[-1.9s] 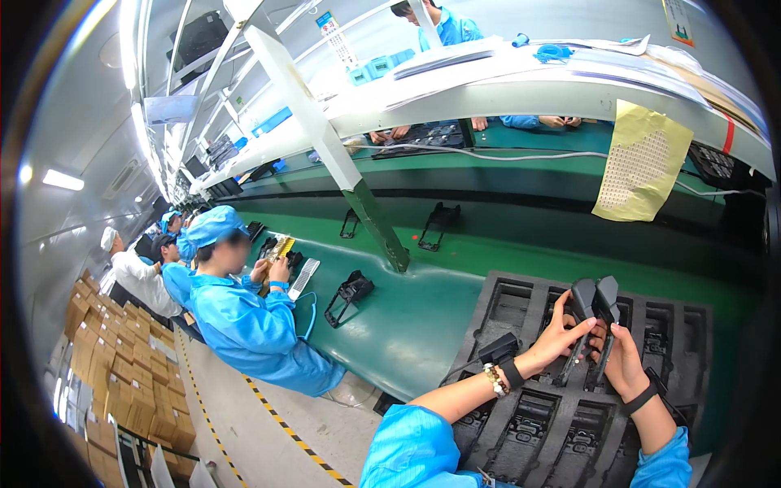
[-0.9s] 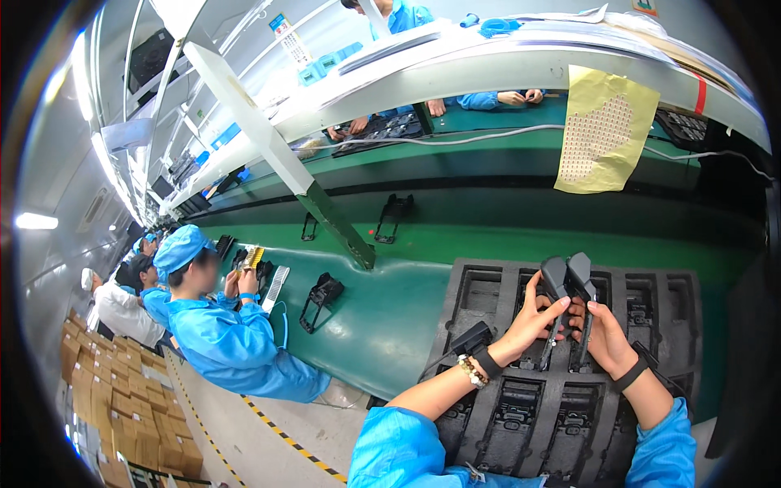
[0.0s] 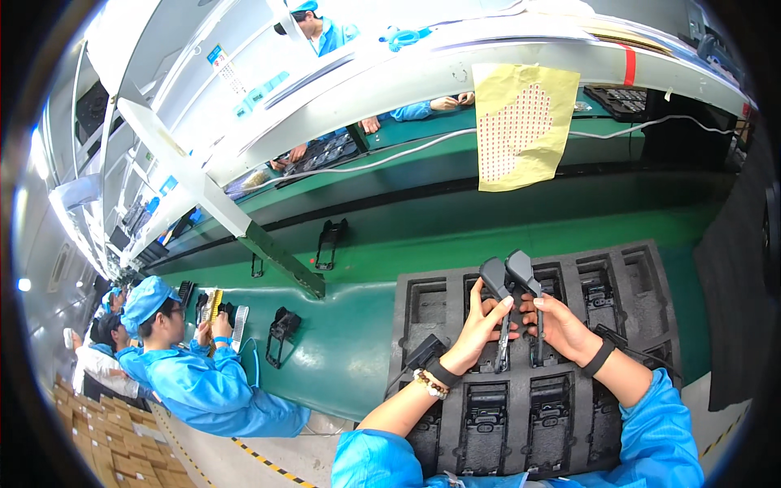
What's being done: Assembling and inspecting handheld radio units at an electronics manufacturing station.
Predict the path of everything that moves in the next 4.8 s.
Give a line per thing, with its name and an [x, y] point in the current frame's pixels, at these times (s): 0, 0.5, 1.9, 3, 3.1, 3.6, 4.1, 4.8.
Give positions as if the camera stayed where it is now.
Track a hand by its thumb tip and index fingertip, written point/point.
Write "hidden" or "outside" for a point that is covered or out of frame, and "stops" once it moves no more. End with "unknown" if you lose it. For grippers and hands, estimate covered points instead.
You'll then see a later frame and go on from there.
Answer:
black plastic device housing: [498, 299] [514, 296] [530, 273] [519, 271] [526, 274] [545, 275] [567, 282] [440, 223]
black plastic device housing: [528, 293] [550, 287] [597, 254] [595, 255] [593, 253] [630, 238] [629, 247] [544, 209]
left hand: [508, 301]/[486, 279] [504, 301]/[485, 281] [460, 278]/[473, 273] [446, 272]/[476, 261] [450, 275]/[474, 260] [457, 279]/[479, 262] [467, 285]/[486, 266] [439, 206]/[420, 202]
right hand: [539, 301]/[524, 297] [535, 302]/[523, 300] [566, 262]/[544, 263] [566, 261]/[529, 278] [562, 265]/[526, 282] [550, 315]/[549, 261] [537, 307]/[559, 254] [554, 193]/[542, 193]

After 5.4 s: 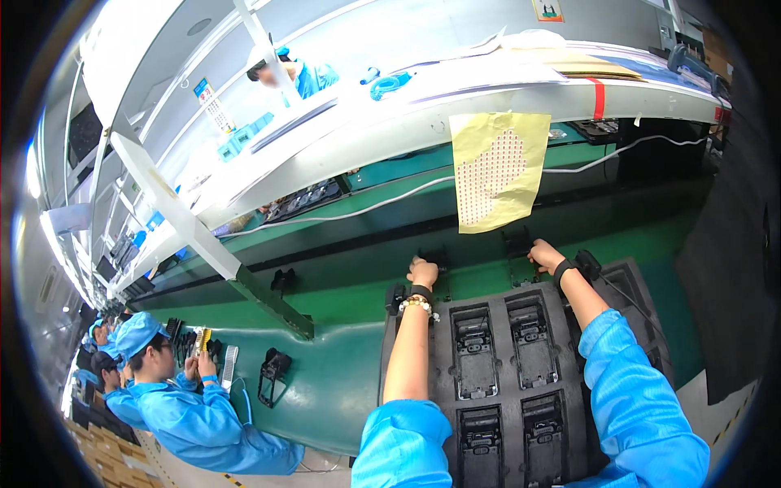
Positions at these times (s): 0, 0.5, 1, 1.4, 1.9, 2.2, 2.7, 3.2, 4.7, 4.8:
black plastic device housing: [520, 250] [530, 269] stops
black plastic device housing: [473, 349] [473, 349] [473, 349] [473, 349] [485, 346] [483, 330] [483, 329] [477, 314] [522, 303] [520, 304]
black plastic device housing: [532, 338] [532, 338] [532, 338] [532, 338] [546, 339] [562, 326] [528, 314] [527, 308] [540, 301] [539, 302]
left hand: [431, 265]/[421, 259] [450, 371]/[434, 344] [473, 348]/[450, 317] [464, 338]/[457, 311] [455, 325]/[456, 317] [462, 313]/[460, 286] [472, 336]/[478, 308] [441, 307]/[475, 301] [478, 323]/[477, 301] [482, 324]/[473, 301]
right hand: [529, 253]/[528, 247] [556, 335]/[560, 298] [552, 340]/[560, 306] [557, 333]/[556, 308] [550, 320]/[547, 315] [567, 304]/[557, 274] [526, 313]/[521, 301] [518, 322]/[518, 301] [524, 322]/[518, 306] [522, 324]/[516, 308]

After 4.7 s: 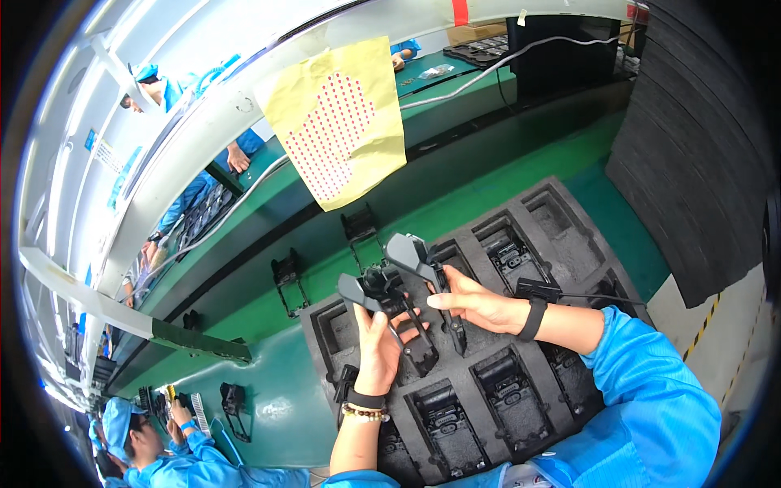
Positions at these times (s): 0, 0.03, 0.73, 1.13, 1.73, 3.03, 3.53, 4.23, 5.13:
black plastic device housing: [388, 311] [388, 309] [392, 314] [397, 300] [394, 311] [360, 301] stops
black plastic device housing: [427, 283] [426, 283] [421, 289] [443, 291] [442, 257] [423, 291] stops
left hand: [378, 312]/[373, 283] [384, 312]/[370, 284] [402, 315]/[361, 289] [436, 325]/[367, 281] [418, 321]/[359, 284] [371, 301]/[364, 290] stops
right hand: [430, 294]/[422, 273] [429, 297]/[421, 276] [429, 302]/[416, 290] [452, 349]/[439, 270] [447, 286]/[434, 251] [430, 310]/[424, 285] stops

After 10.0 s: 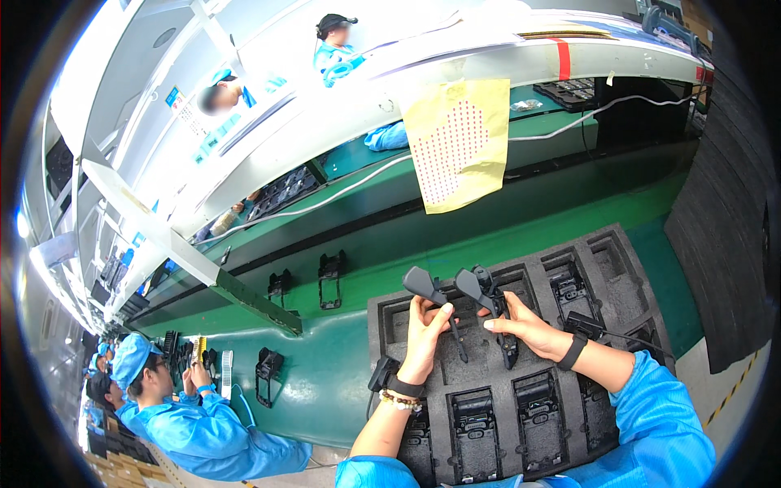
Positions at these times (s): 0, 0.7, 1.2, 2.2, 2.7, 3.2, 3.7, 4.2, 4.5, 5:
black plastic device housing: [434, 301] [443, 314] [427, 315] [439, 300] [436, 300] [440, 294] [427, 278] [377, 259] [375, 265] [367, 264]
black plastic device housing: [488, 306] [485, 306] [492, 284] [491, 278] [516, 277] [486, 285] [502, 280] [529, 212] [540, 219] [511, 208]
left hand: [448, 306]/[434, 291] [455, 313]/[451, 305] [443, 312]/[441, 303] [426, 305]/[431, 297] [419, 301]/[424, 281] [458, 325]/[434, 285] [435, 300]/[416, 275] [391, 261]/[356, 241] [392, 270]/[357, 247] [432, 317]/[418, 276]
right hand: [487, 326]/[486, 300] [486, 322]/[485, 298] [514, 284]/[479, 293] [518, 272]/[498, 273] [522, 266]/[489, 282] [498, 317]/[481, 287] [512, 275]/[484, 281] [541, 197]/[528, 201] [541, 207]/[535, 204] [548, 220]/[550, 210]

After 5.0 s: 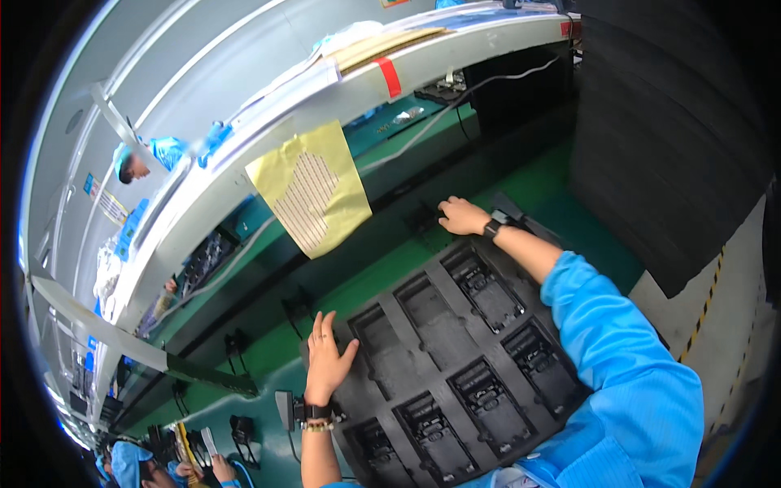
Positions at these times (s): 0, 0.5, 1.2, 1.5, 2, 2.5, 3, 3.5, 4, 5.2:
black plastic device housing: [376, 451] [376, 451] [363, 463] [322, 405] [360, 319] [360, 321] [357, 321] [362, 321] [365, 318] [366, 307]
black plastic device housing: [482, 287] [482, 287] [486, 263] [477, 248] [417, 279] [411, 278] [408, 283] [415, 290] [414, 283] [416, 291]
left hand: [356, 345]/[330, 312] [379, 456]/[339, 432] [355, 449]/[351, 435] [327, 403]/[310, 363] [376, 313]/[354, 290] [369, 312]/[347, 293] [344, 308]/[357, 285] [344, 307]/[370, 286] [354, 302]/[371, 285] [357, 297]/[370, 280]
right hand: [441, 221]/[442, 211] [500, 281]/[485, 252] [501, 243]/[484, 228] [490, 239]/[469, 218] [426, 283]/[411, 259] [422, 284]/[400, 260] [422, 294]/[401, 276] [426, 296]/[403, 280] [426, 294]/[402, 274] [424, 288]/[413, 280]

